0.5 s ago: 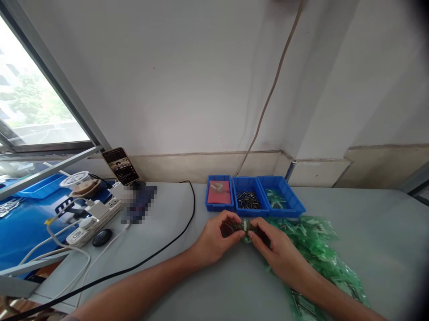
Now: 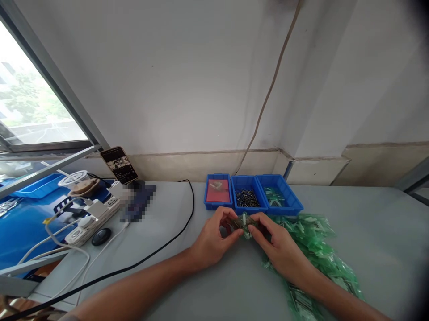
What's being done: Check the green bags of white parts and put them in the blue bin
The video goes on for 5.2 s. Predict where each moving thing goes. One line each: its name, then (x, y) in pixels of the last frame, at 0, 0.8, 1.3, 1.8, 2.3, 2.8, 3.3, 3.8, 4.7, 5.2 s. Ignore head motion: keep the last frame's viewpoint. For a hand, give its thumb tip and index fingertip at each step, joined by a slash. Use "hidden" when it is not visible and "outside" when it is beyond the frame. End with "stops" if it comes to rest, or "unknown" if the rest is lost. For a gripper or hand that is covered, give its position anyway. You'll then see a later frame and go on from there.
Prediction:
left hand: (243, 232)/(237, 220) (240, 227)/(240, 220) (241, 227)/(240, 218) (237, 230)/(237, 226) (242, 228)/(240, 223) (242, 228)/(241, 227) (245, 234)/(240, 233) (242, 227)/(241, 227) stops
right hand: (250, 225)/(249, 230) (250, 223)/(244, 224) (249, 226)/(243, 228) (249, 228)/(245, 233) (252, 224)/(247, 229) (248, 227)/(252, 236) (250, 228)/(253, 238) (251, 224)/(250, 223) (255, 223)/(250, 221) (255, 222)/(251, 219)

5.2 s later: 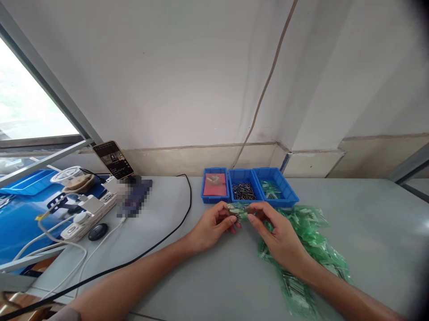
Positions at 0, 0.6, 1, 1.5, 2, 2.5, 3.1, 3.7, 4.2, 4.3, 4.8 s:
green bag of white parts: (239, 211) (237, 213) (239, 213) (240, 216) (240, 216) (242, 215) (243, 217) (243, 216) (242, 217) (242, 217) (242, 221)
left hand: (239, 218)/(236, 217) (237, 215)/(232, 224) (239, 219)/(237, 223) stops
right hand: (251, 214)/(247, 211) (248, 218)/(247, 222) (250, 216)/(249, 220) (248, 219)/(248, 227) (248, 220)/(247, 228) (248, 219)/(251, 226) (246, 221)/(247, 227) (246, 220)/(244, 217) (246, 220)/(244, 220) (246, 220)/(244, 220) (246, 220)/(246, 224)

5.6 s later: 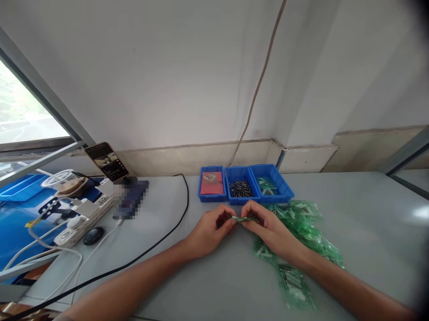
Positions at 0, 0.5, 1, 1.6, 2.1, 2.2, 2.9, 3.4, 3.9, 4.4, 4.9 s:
green bag of white parts: (243, 219) (243, 222) (243, 223) (243, 222) (242, 217) (240, 214) (238, 212) (239, 213) (236, 211) stops
left hand: (236, 220)/(236, 220) (238, 223)/(237, 222) (234, 222)/(237, 224) (234, 222)/(236, 224) (236, 220)/(236, 220) (235, 219)/(235, 220) (235, 218)/(229, 226) (235, 218)/(227, 227) (233, 215)/(228, 223) stops
right hand: (244, 220)/(247, 222) (243, 219)/(247, 223) (243, 223)/(249, 223) (243, 219)/(246, 218) (243, 217)/(239, 213) (242, 217)/(239, 213) (241, 218)/(241, 218) (240, 218)/(243, 223) (246, 212)/(250, 205) (247, 211)/(250, 208) (246, 214)/(241, 214)

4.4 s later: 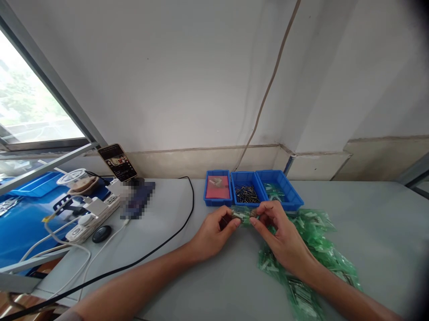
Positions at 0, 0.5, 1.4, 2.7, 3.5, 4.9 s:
left hand: (239, 220)/(234, 225) (239, 220)/(234, 226) (243, 223)/(239, 229) (240, 220)/(235, 228) (239, 219)/(240, 224) (235, 217)/(239, 208)
right hand: (254, 217)/(256, 214) (252, 220)/(247, 219) (265, 229)/(253, 221) (257, 223)/(249, 226) (255, 214)/(254, 216) (257, 218)/(251, 223)

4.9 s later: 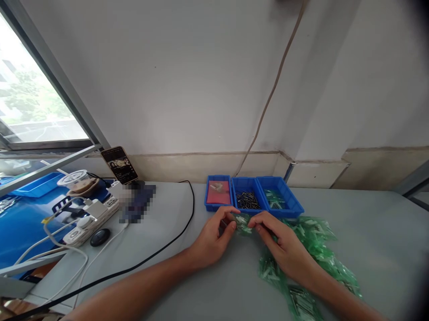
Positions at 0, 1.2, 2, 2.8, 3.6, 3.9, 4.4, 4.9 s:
green bag of white parts: (243, 223) (271, 204) (273, 196) stops
green bag of white parts: (271, 269) (271, 269) (251, 254) (241, 228) (244, 229) stops
left hand: (236, 223)/(240, 214) (241, 228)/(244, 226) (258, 273)/(253, 255) (243, 239)/(244, 220) (241, 229)/(240, 232) (242, 231)/(238, 233) stops
right hand: (258, 224)/(251, 230) (281, 206)/(274, 207) (280, 206)/(278, 208) (253, 238)/(253, 240) (253, 234)/(250, 230) (253, 232)/(249, 229) (253, 230)/(253, 233) (256, 227)/(257, 224)

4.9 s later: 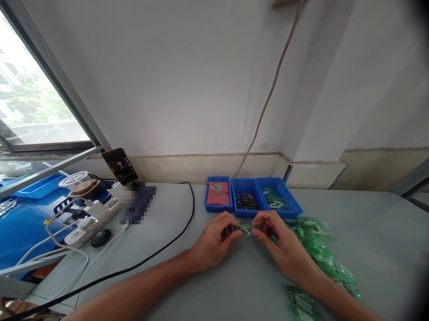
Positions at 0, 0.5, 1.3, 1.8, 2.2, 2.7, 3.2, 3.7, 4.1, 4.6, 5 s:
left hand: (243, 231)/(239, 236) (242, 231)/(236, 238) (240, 231)/(240, 215) (236, 231)/(246, 225) (240, 229)/(240, 230) (240, 231)/(240, 226) (242, 237)/(245, 224) (241, 229)/(237, 237) (243, 234)/(242, 234) (242, 233)/(239, 230) (239, 229)/(238, 233)
right hand: (255, 227)/(256, 225) (254, 228)/(254, 225) (254, 228)/(253, 222) (255, 225)/(254, 229) (255, 228)/(251, 232) (253, 227)/(257, 238) (252, 226)/(249, 216) (250, 231)/(250, 233) (250, 234)/(256, 247) (251, 231)/(249, 232) (250, 232)/(247, 228)

